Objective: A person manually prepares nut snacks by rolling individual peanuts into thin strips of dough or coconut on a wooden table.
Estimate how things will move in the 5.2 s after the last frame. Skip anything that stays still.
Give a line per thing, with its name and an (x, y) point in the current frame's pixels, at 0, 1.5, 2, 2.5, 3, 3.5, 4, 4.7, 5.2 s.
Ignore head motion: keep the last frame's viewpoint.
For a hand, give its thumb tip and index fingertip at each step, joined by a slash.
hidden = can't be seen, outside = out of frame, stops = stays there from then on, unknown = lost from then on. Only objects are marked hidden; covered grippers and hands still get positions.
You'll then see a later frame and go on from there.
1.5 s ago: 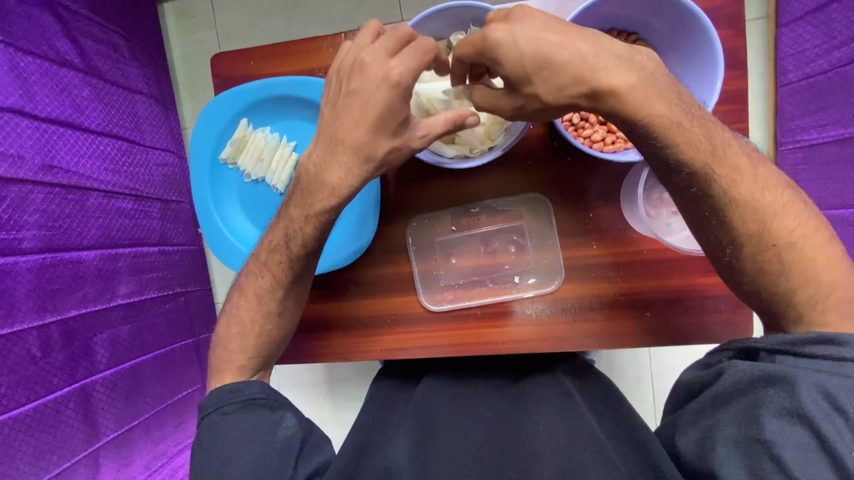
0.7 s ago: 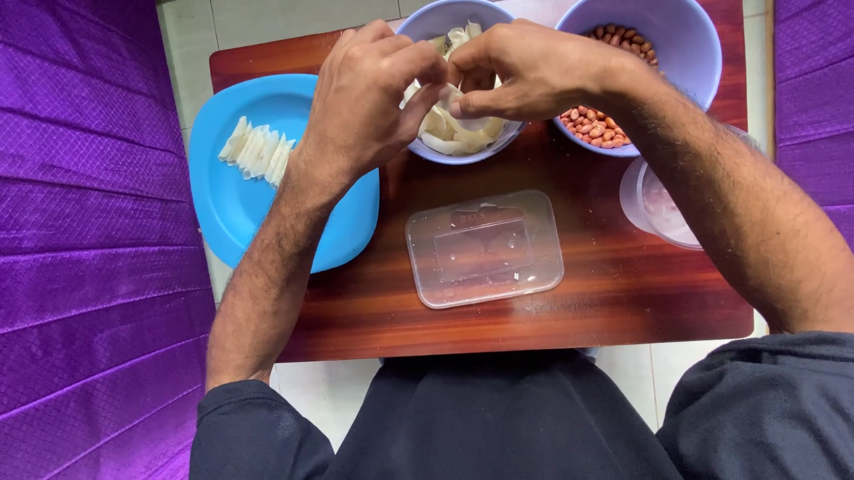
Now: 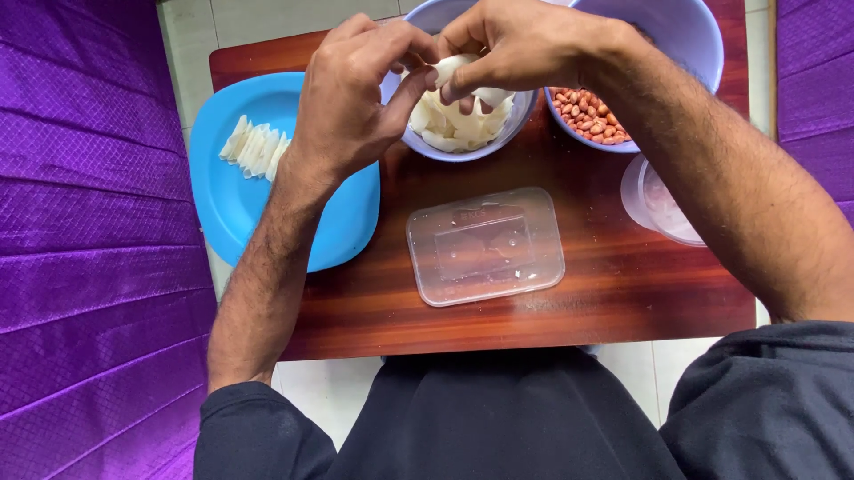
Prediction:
left hand: (433, 73)/(433, 68) (415, 64)/(410, 97) (417, 67)/(413, 95) (405, 75)/(412, 102) (466, 123)/(486, 91) (481, 110)/(483, 75) (285, 90)/(286, 82) (229, 138)/(220, 135) (223, 140)/(220, 140)
right hand: (444, 99)/(456, 103) (434, 72)/(447, 92) (429, 77)/(454, 85) (435, 31)/(448, 54) (462, 56)/(426, 59) (577, 40)/(574, 58) (523, 60)/(550, 69) (264, 94)/(269, 108) (260, 107)/(260, 122)

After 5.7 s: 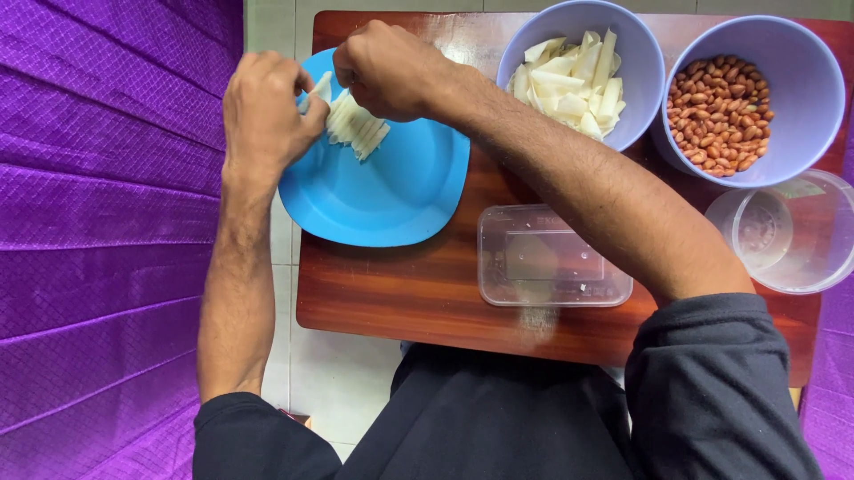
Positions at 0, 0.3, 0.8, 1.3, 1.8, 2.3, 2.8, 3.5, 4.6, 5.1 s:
rolled white strip: (316, 91) (392, 101) (644, 246) (664, 250) (633, 252) (623, 253) (625, 253) (629, 254) (624, 248) (626, 242)
left hand: (312, 96)/(303, 97) (387, 104)/(378, 105) (605, 238)/(613, 209) (630, 243)/(637, 232) (606, 245)/(603, 230) (605, 248)/(602, 232) (609, 250)/(605, 232) (605, 249)/(599, 230) stops
right hand: (365, 76)/(355, 89) (378, 115)/(369, 84) (616, 229)/(610, 216) (636, 245)/(635, 225) (626, 238)/(622, 233) (616, 245)/(614, 241) (615, 246)/(616, 242) (618, 243)/(616, 240) (609, 246)/(607, 237) (608, 248)/(608, 233)

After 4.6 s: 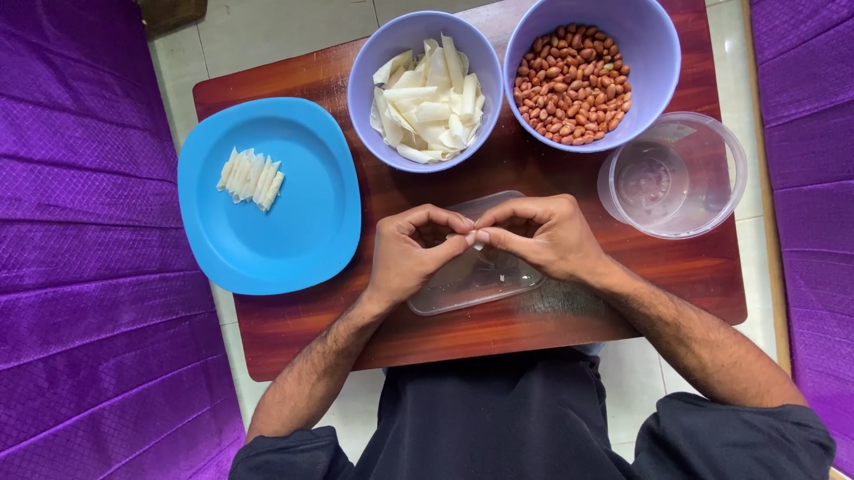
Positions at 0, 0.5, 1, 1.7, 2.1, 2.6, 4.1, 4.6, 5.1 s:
rolled white strip: (476, 239) (474, 233) (471, 231) (490, 224) (488, 233) (485, 232) (471, 235) (464, 235) (317, 245)
left hand: (474, 239)/(467, 226) (473, 239)/(466, 229) (481, 236)/(472, 215) (479, 234)/(476, 217) (472, 226)/(474, 225) (476, 237)/(477, 220) (482, 239)/(476, 224) (473, 238)/(472, 227) (317, 242)/(315, 242)
right hand: (478, 236)/(474, 228) (479, 238)/(474, 224) (484, 229)/(482, 227) (484, 232)/(481, 219) (480, 237)/(477, 231) (479, 235)/(487, 225) (487, 235)/(483, 229) (484, 228)/(481, 232) (326, 228)/(341, 232)

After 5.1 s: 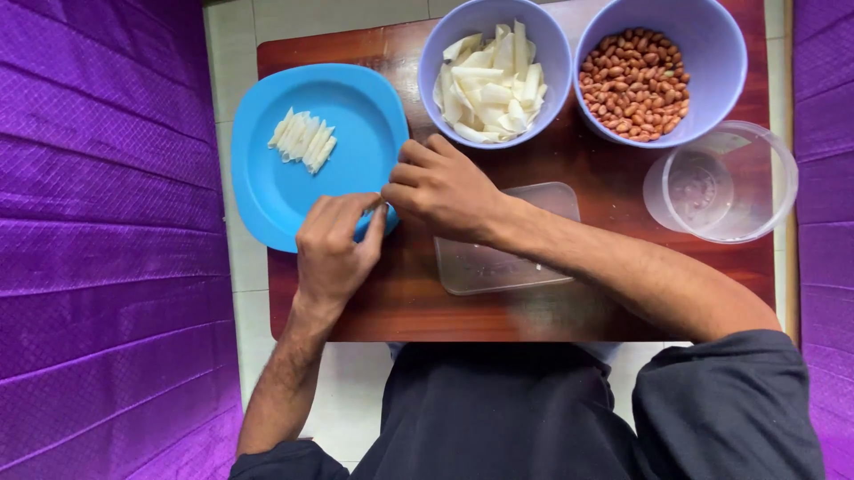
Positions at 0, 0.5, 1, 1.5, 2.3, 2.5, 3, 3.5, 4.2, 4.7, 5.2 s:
rolled white strip: (379, 204) (331, 163) (327, 155) hidden hidden hidden (339, 156) stops
thin flat white slice: hidden hidden hidden hidden (508, 51) (535, 55) (510, 55) (486, 54) (468, 42) (522, 44) (532, 43)
left hand: (380, 201)/(380, 199) (324, 171)/(316, 166) (322, 156)/(312, 162) (418, 101)/(412, 101) (477, 52)/(472, 53) (463, 52)/(477, 34) (462, 106)/(464, 96) (466, 59)/(460, 42) (456, 68)/(468, 55) (525, 89)/(500, 10) (524, 23)/(512, 14)
right hand: (391, 188)/(403, 195) (330, 148)/(354, 155) (344, 141)/(358, 153) (539, 46)/(503, 48) (550, 42)/(536, 46) (557, 46)/(533, 38) (524, 104)/(503, 104) (525, 59)/(523, 58) (515, 45)/(507, 49) (536, 33)/(527, 35) (543, 35)/(553, 56)

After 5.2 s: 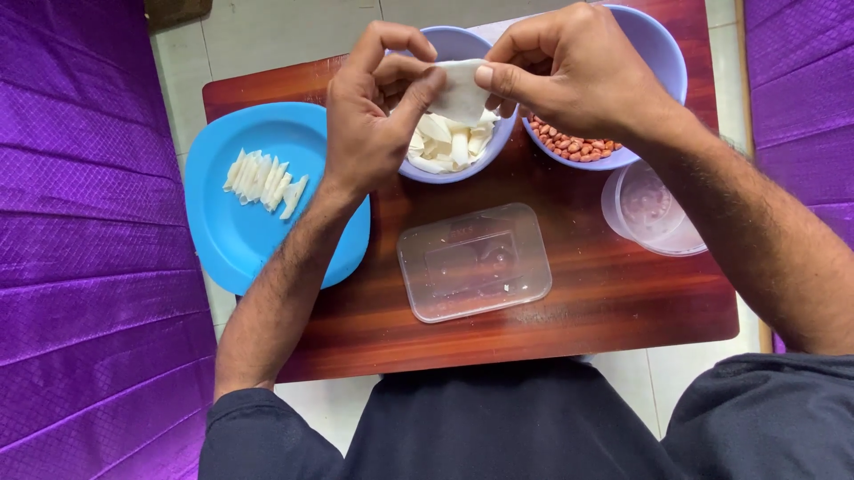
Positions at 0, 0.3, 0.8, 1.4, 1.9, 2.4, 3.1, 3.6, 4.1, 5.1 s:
thin flat white slice: (459, 89) (455, 76) (491, 160) (514, 216) (491, 216) (481, 218) (508, 214) (505, 229) (505, 244) (497, 254)
left hand: (446, 73)/(431, 67) (442, 94)/(454, 73) (499, 184)/(502, 151) (485, 231)/(474, 185) (474, 236)/(448, 182) (480, 246)/(447, 189) (499, 262)/(474, 195) (493, 246)/(465, 195) (506, 260)/(494, 226) (498, 255)/(494, 252)
right hand: (470, 78)/(484, 97) (469, 89)/(475, 105) (499, 171)/(481, 108) (535, 213)/(523, 202) (490, 266)/(478, 232) (477, 297)/(469, 233) (495, 283)/(487, 209) (489, 254)/(480, 241) (501, 232)/(501, 200) (495, 248)/(488, 201)

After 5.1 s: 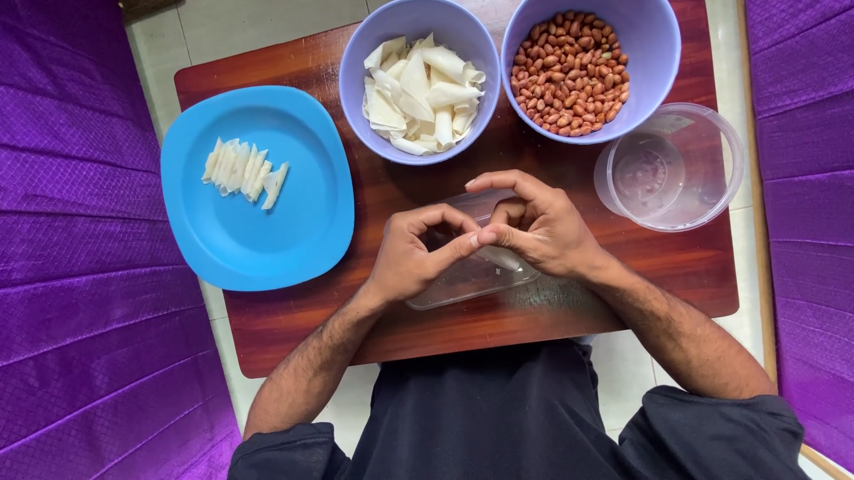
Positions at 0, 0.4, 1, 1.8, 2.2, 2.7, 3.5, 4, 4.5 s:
thin flat white slice: (483, 237) (475, 230) (484, 215) (489, 250) (497, 247) (487, 241) (477, 225) (487, 224) (489, 252)
left hand: (484, 238)/(480, 235) (480, 231)/(477, 227) (471, 216)/(468, 218) (483, 231)/(481, 231) (489, 241)/(481, 226) (487, 243)/(480, 249) (470, 216)/(473, 222) (472, 219)/(480, 217) (468, 266)/(474, 255)
right hand: (481, 231)/(472, 182) (487, 226)/(478, 175) (499, 204)/(495, 159) (486, 226)/(468, 188) (488, 216)/(469, 188) (479, 225)/(465, 191) (488, 217)/(482, 179) (502, 211)/(498, 170) (494, 282)/(485, 278)

